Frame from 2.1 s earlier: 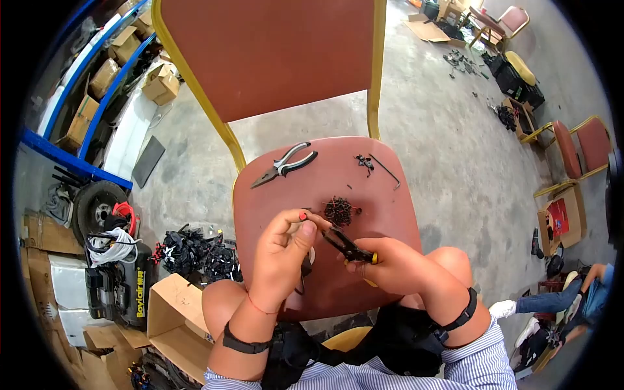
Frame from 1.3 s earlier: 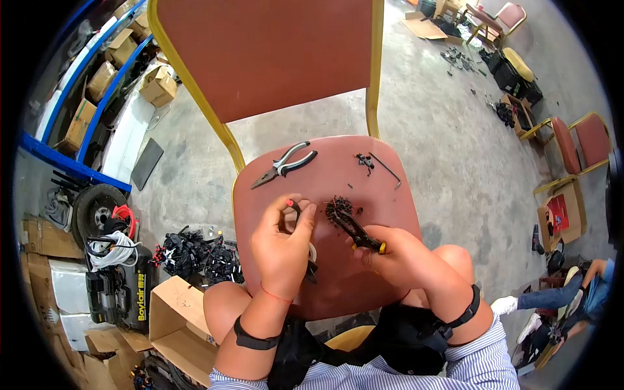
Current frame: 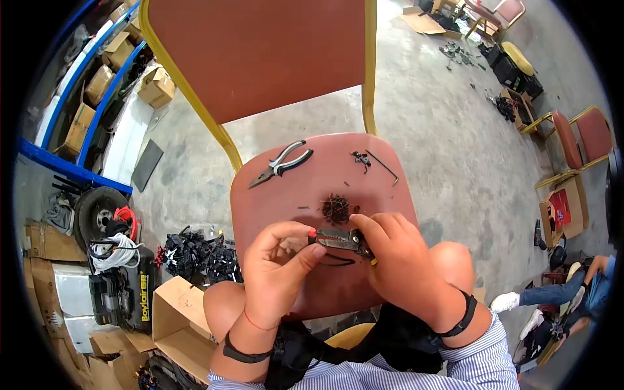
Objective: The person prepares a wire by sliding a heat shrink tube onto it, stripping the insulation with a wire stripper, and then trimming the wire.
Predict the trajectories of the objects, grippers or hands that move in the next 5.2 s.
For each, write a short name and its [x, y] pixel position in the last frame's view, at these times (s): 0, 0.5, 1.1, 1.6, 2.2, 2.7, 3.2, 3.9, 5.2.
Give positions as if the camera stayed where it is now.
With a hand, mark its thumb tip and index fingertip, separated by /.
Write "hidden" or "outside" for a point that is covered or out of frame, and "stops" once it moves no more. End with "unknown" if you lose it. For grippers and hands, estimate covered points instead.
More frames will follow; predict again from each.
black cable with red wire tip: [312, 239] [307, 249] [309, 252] [307, 253] [300, 253] [314, 243] [329, 248] [336, 253] [332, 248]
left hand: [322, 249]/[308, 228] [322, 254]/[303, 242] [315, 255]/[303, 240] [313, 254]/[303, 240] [308, 258]/[302, 241] [319, 259]/[311, 237] [331, 261]/[321, 239] [340, 263]/[334, 243] [337, 257]/[336, 244]
right hand: [370, 255]/[356, 218] [367, 260]/[357, 221] [369, 252]/[359, 215] [368, 250]/[356, 216] [362, 251]/[351, 224] [369, 244]/[360, 204] [361, 250]/[356, 208] [368, 251]/[365, 212] [367, 253]/[369, 223]

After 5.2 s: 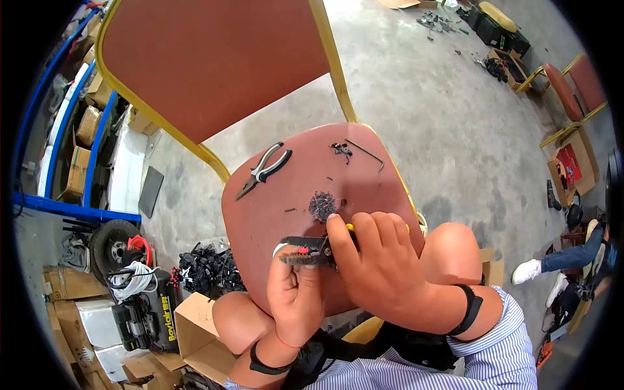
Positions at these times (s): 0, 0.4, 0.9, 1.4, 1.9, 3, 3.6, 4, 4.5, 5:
left hand: [311, 261]/[310, 246] [308, 262]/[307, 247] [310, 263]/[305, 250] [311, 264]/[301, 250] [312, 261]/[301, 248] [307, 261]/[297, 248] [311, 258]/[304, 250] stops
right hand: [345, 251]/[340, 220] [340, 250]/[332, 217] [339, 252]/[330, 216] [339, 249]/[333, 213] [338, 251]/[331, 215] [345, 247]/[336, 210] [341, 249]/[340, 219] [340, 251]/[339, 224] [338, 247]/[329, 214] [338, 250]/[327, 214]

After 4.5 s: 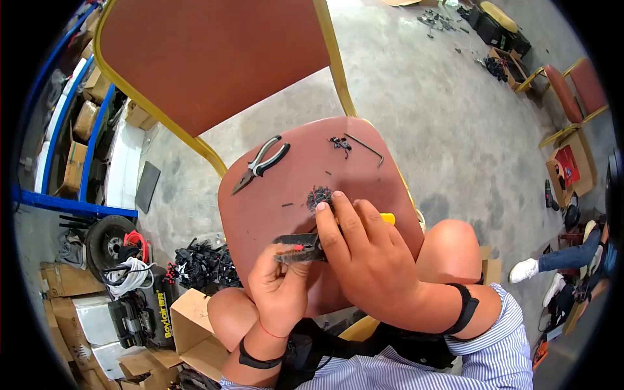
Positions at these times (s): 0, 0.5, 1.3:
right hand: [337, 242]/[328, 207] [336, 245]/[326, 208] [336, 248]/[334, 219]

